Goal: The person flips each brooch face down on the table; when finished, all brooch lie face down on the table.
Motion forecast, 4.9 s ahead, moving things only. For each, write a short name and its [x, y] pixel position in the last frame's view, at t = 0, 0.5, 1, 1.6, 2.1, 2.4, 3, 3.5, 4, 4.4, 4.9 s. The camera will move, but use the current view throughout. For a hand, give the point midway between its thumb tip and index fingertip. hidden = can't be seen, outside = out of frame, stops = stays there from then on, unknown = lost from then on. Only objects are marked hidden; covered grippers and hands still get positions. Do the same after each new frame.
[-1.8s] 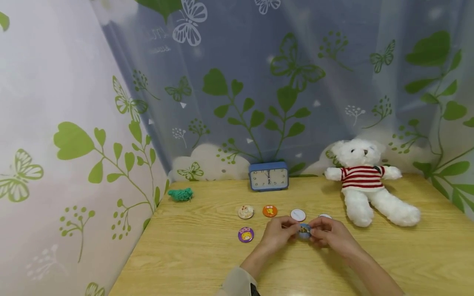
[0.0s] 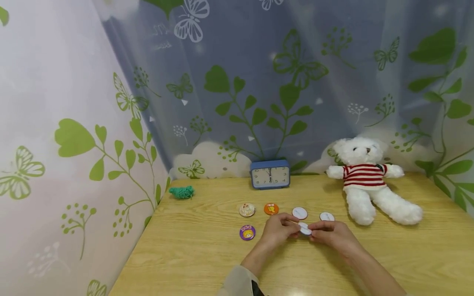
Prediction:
left hand: [297, 221] [297, 224] [298, 225] [297, 225] [298, 225] [297, 222] [279, 206] [268, 211] [270, 220] [269, 223] [272, 229]
right hand: [306, 227] [306, 224] [308, 222] [309, 220] [312, 216] [311, 215] [303, 211] [287, 215] [280, 218] [281, 219] [281, 223]

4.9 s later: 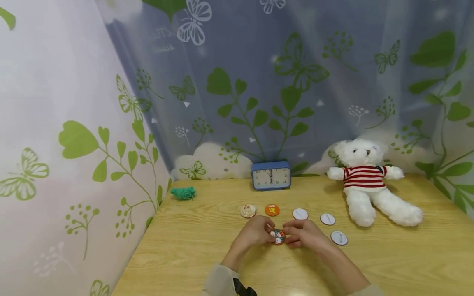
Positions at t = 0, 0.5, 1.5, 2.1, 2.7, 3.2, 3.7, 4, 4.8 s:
red and green patterned brooch: [278, 237] [278, 237] [278, 232] [278, 229] [278, 227] [277, 228] [276, 229] stops
left hand: [272, 230] [272, 231] [273, 224] [272, 220] [272, 219] [272, 221] stops

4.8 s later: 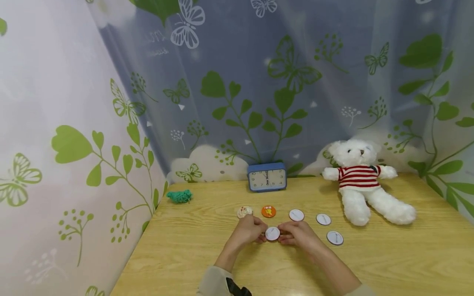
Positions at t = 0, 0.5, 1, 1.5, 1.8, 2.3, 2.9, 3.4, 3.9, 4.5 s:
left hand: [267, 224] [267, 224] [267, 223] [262, 212] [261, 206] stops
right hand: [277, 223] [277, 224] [277, 223] [280, 207] [281, 203] [276, 202] stops

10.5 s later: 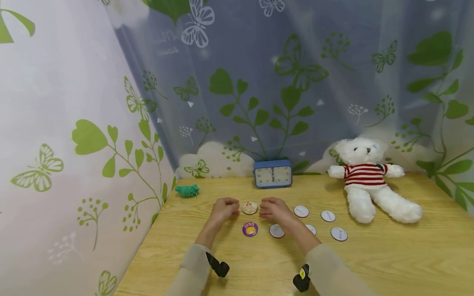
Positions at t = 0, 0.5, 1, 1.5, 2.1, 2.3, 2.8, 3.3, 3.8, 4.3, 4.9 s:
right hand: [261, 199] [258, 201] stops

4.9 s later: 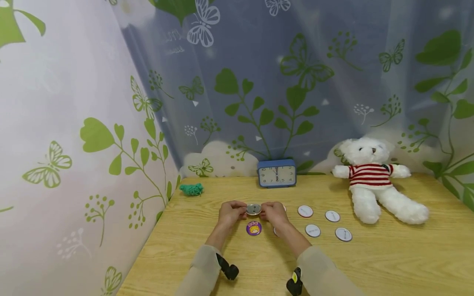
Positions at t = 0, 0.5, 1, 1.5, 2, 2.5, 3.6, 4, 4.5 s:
left hand: [246, 204] [246, 205] [246, 205] [245, 207] [243, 217] [247, 223] stops
right hand: [261, 203] [262, 204] [263, 206] [264, 201] [262, 210] [260, 222] [257, 223] stops

